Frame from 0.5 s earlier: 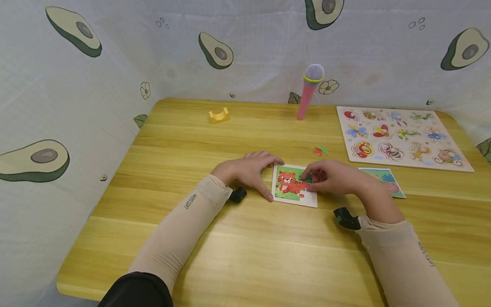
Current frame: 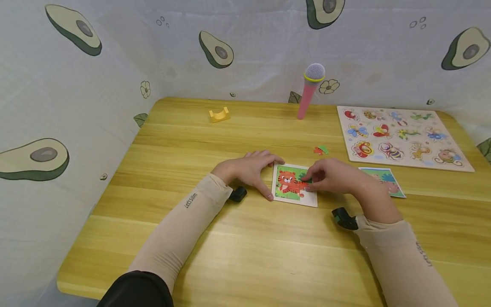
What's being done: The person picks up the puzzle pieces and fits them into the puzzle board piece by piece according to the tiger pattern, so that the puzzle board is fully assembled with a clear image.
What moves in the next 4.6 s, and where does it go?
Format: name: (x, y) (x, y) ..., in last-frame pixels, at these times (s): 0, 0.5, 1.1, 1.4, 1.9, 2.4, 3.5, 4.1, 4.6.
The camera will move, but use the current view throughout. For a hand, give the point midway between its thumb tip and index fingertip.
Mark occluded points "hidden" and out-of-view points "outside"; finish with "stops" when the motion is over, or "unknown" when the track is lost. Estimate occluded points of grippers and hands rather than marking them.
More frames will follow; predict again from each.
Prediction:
orange and green corner puzzle piece: (321, 150) (321, 150) (321, 151) (321, 154) (322, 156) (324, 160) (323, 168) (313, 179) (308, 194)
right hand: (315, 187) (315, 185) (329, 158) (330, 159) (333, 159) (335, 161) (335, 170) (325, 183) (320, 196)

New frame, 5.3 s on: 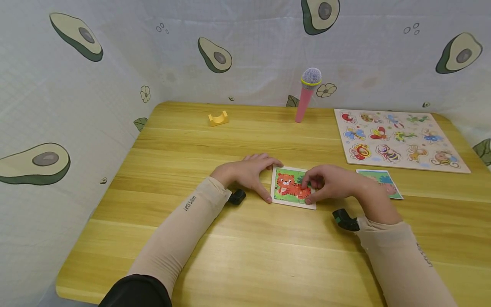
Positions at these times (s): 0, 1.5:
tiger puzzle board: (294, 187) (292, 175)
orange and green corner puzzle piece: (305, 197) (303, 185)
left hand: (288, 184) (287, 174)
right hand: (315, 197) (313, 183)

